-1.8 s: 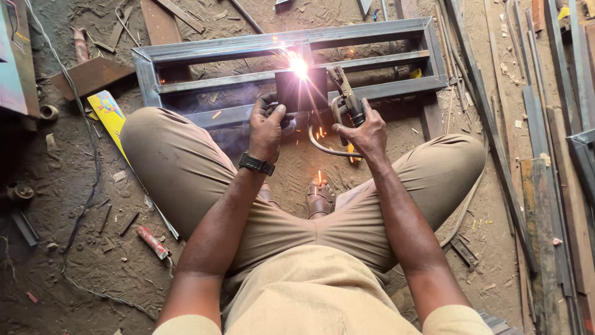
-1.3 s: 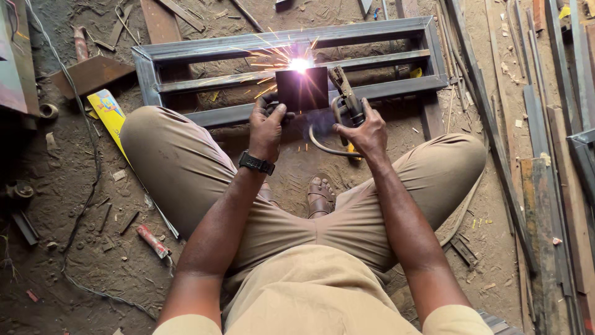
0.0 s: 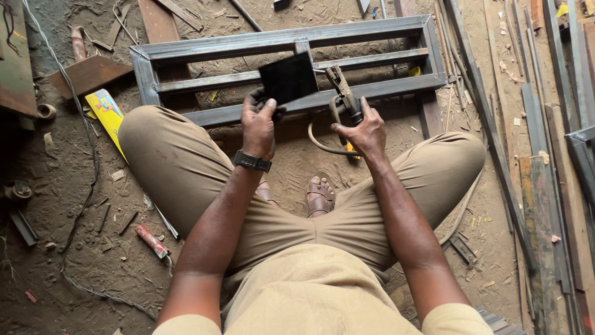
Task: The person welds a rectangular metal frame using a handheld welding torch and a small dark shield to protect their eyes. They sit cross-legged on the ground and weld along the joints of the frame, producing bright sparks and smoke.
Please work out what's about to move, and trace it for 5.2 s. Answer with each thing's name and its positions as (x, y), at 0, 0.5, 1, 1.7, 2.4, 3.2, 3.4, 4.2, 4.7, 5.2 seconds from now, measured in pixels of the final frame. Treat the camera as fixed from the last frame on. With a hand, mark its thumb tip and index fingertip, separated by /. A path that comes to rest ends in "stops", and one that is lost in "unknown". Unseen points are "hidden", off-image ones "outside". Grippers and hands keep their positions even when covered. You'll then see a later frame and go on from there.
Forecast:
dark rectangular welding glass: (288, 79) (302, 90) (302, 89) (269, 75) (295, 86) (272, 77) (284, 81) (312, 105) (311, 105) (279, 82)
welding electrode holder with cable: (346, 95) (346, 96) (346, 97) (344, 95) (345, 95) (353, 112) stops
left hand: (271, 101)/(266, 90) (282, 106)/(279, 95) (282, 105)/(279, 95) (258, 100)/(251, 92) (279, 105)/(277, 95) (265, 104)/(256, 95) (272, 105)/(265, 94) (291, 116)/(291, 108) (291, 116)/(290, 108) (268, 106)/(261, 98)
right hand: (333, 130)/(366, 99) (332, 130)/(364, 101) (332, 131)/(364, 99) (331, 131)/(364, 99) (331, 129)/(354, 104) (341, 147)/(373, 116) stops

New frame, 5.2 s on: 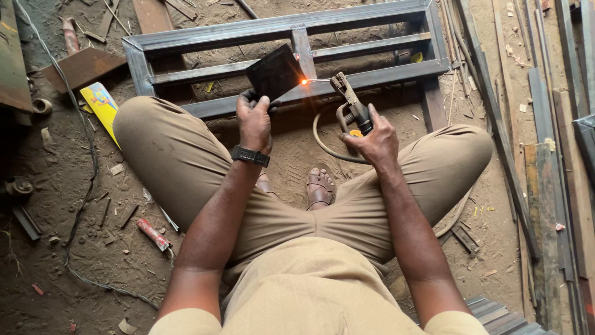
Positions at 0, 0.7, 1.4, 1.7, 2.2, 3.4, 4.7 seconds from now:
dark rectangular welding glass: (276, 73) (312, 98) (312, 99) (282, 79) (291, 81) (311, 98) (309, 93)
left hand: (265, 98)/(258, 90) (291, 110)/(291, 103) (290, 110)/(289, 102) (269, 99)/(264, 90) (273, 102)/(268, 92) (290, 110)/(289, 103) (289, 107)/(287, 97)

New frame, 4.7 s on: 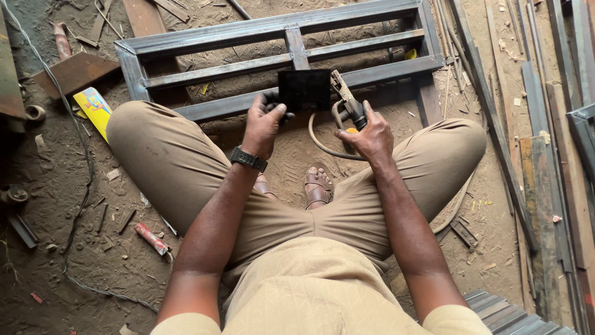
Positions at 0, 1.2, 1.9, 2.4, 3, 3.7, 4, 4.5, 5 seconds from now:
dark rectangular welding glass: (304, 90) (269, 72) (313, 94) (314, 96) (278, 73) (314, 97) (315, 97) (302, 89) (273, 71)
left hand: (284, 105)/(282, 95) (261, 97)/(253, 88) (292, 110)/(290, 101) (293, 111)/(292, 102) (268, 98)/(262, 89) (292, 111)/(291, 102) (292, 111)/(291, 102) (283, 108)/(281, 96) (262, 96)/(256, 87)

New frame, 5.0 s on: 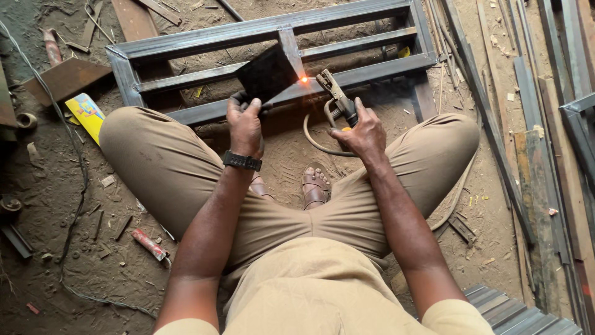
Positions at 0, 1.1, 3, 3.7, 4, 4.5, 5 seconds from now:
dark rectangular welding glass: (267, 73) (289, 82) hidden outside (436, 4) (449, 28) (456, 48)
welding electrode holder with cable: (339, 97) (346, 89) (467, 90) (460, 88) (456, 91) (458, 92) (458, 97)
left hand: (257, 99)/(250, 89) (273, 104)/(268, 93) outside (433, 13)/(428, 6) (420, 19)/(415, 13) (428, 33)/(428, 26) (432, 48)/(433, 43)
right hand: (331, 134)/(360, 97) (333, 126)/(369, 92) (449, 108)/(475, 97) (438, 105)/(473, 96) stops

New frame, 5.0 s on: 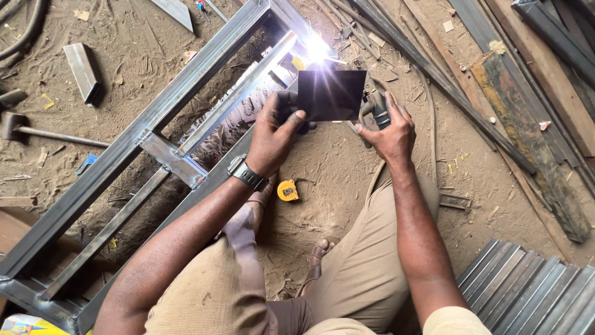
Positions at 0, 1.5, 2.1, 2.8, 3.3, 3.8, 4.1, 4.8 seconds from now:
dark rectangular welding glass: (332, 95) (264, 64) (332, 93) (265, 65) (329, 89) (301, 73) (267, 64) (330, 89)
left hand: (302, 114)/(300, 102) (262, 97)/(251, 89) (304, 115)/(301, 101) (264, 98)/(253, 89) (303, 112)/(302, 100) (285, 107)/(277, 97) (264, 97)/(255, 91) (305, 114)/(301, 99)

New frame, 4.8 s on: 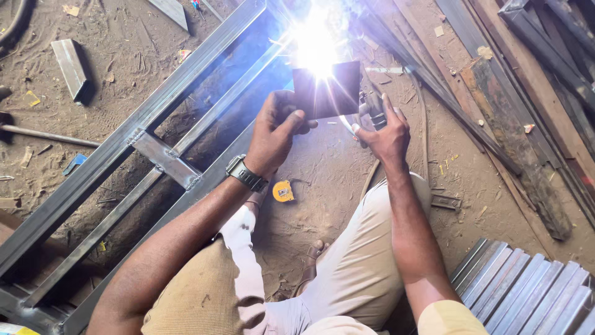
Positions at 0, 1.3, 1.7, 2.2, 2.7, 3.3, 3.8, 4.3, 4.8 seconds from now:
dark rectangular welding glass: (326, 90) (330, 91) (309, 77) (277, 66) (330, 93) (262, 67) (327, 90) (319, 84) (268, 69)
left hand: (300, 115)/(297, 100) (302, 113)/(300, 98) (289, 106)/(284, 95) (270, 98)/(260, 90) (302, 119)/(299, 104) (261, 99)/(251, 92) (303, 115)/(300, 102) (298, 114)/(293, 101) (265, 102)/(256, 94)

